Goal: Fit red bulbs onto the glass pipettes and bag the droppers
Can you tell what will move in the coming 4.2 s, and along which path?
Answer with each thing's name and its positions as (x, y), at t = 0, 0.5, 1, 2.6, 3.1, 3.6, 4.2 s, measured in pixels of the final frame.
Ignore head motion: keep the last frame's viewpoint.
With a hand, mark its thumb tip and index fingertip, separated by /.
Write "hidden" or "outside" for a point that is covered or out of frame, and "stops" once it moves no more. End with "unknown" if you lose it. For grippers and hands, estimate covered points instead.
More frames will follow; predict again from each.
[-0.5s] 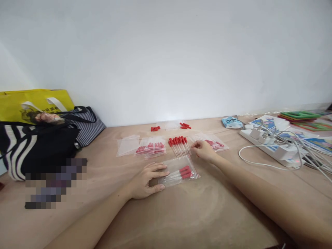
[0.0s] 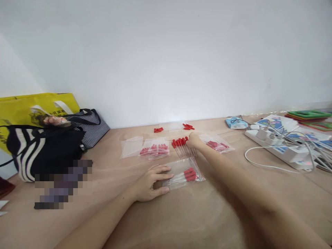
glass dropper with red bulb: (191, 148) (207, 152) (192, 159) hidden hidden hidden hidden
glass dropper with red bulb: (188, 146) (188, 146) (188, 146) hidden (206, 144) (193, 159) (183, 166)
left hand: (168, 191)/(174, 177) (168, 189)/(173, 170) (168, 189)/(173, 168) (168, 191)/(175, 174) (169, 189)/(175, 174) (168, 190)/(172, 168) (168, 188)/(173, 168)
right hand: (188, 142)/(187, 139) (207, 148)/(211, 141) (198, 154)/(199, 155) unknown

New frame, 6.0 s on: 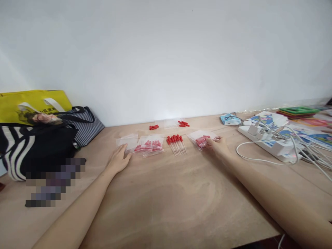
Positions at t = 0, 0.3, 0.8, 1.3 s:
empty clear zip bag: (127, 143) (127, 144) (150, 149) (171, 173)
left hand: (129, 153)/(127, 145) (127, 153)/(128, 150) (148, 160)/(154, 159) (164, 179)/(166, 164)
right hand: (205, 137)/(211, 135) (208, 139)/(218, 134) (199, 146)/(198, 144) (207, 145)/(202, 143)

